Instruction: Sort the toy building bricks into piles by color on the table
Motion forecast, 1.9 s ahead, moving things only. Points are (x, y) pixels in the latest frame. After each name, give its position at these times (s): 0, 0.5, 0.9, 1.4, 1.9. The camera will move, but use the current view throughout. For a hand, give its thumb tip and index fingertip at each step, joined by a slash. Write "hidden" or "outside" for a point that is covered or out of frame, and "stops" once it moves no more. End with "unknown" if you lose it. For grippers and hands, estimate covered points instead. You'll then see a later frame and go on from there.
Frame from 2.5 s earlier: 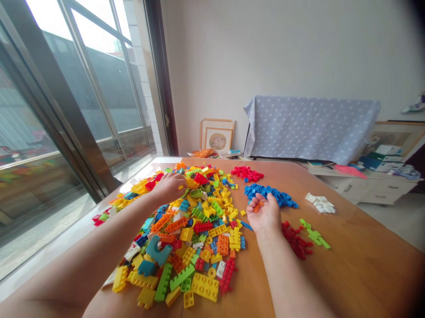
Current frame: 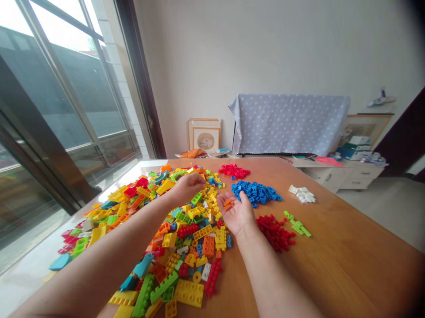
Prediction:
left hand: (204, 186)/(205, 186) (197, 199)/(200, 200) (201, 198)/(204, 198) (207, 198)/(209, 197) (215, 191)/(213, 192)
right hand: (240, 192)/(231, 194) (244, 191)/(231, 192) (244, 192)/(234, 194) (246, 190)/(235, 193) (227, 195)/(226, 193)

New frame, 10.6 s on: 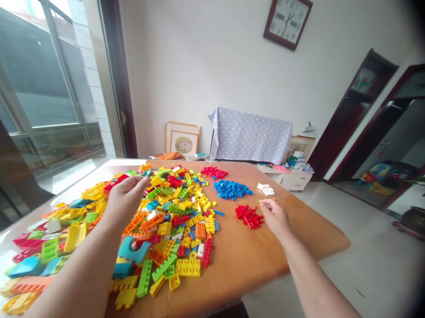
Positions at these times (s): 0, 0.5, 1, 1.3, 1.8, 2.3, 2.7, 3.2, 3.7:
left hand: (152, 181)/(151, 184) (168, 195)/(166, 195) (169, 198)/(168, 196) (171, 199)/(170, 198) (179, 222)/(182, 204) (174, 212)/(177, 204) (169, 208)/(173, 201) stops
right hand: (262, 206)/(260, 206) (222, 215)/(221, 215) (226, 213)/(227, 215) (227, 216)/(227, 216) (219, 217)/(217, 214) (205, 225)/(200, 228) (196, 224)/(198, 232) (194, 228)/(194, 230) (224, 210)/(223, 212)

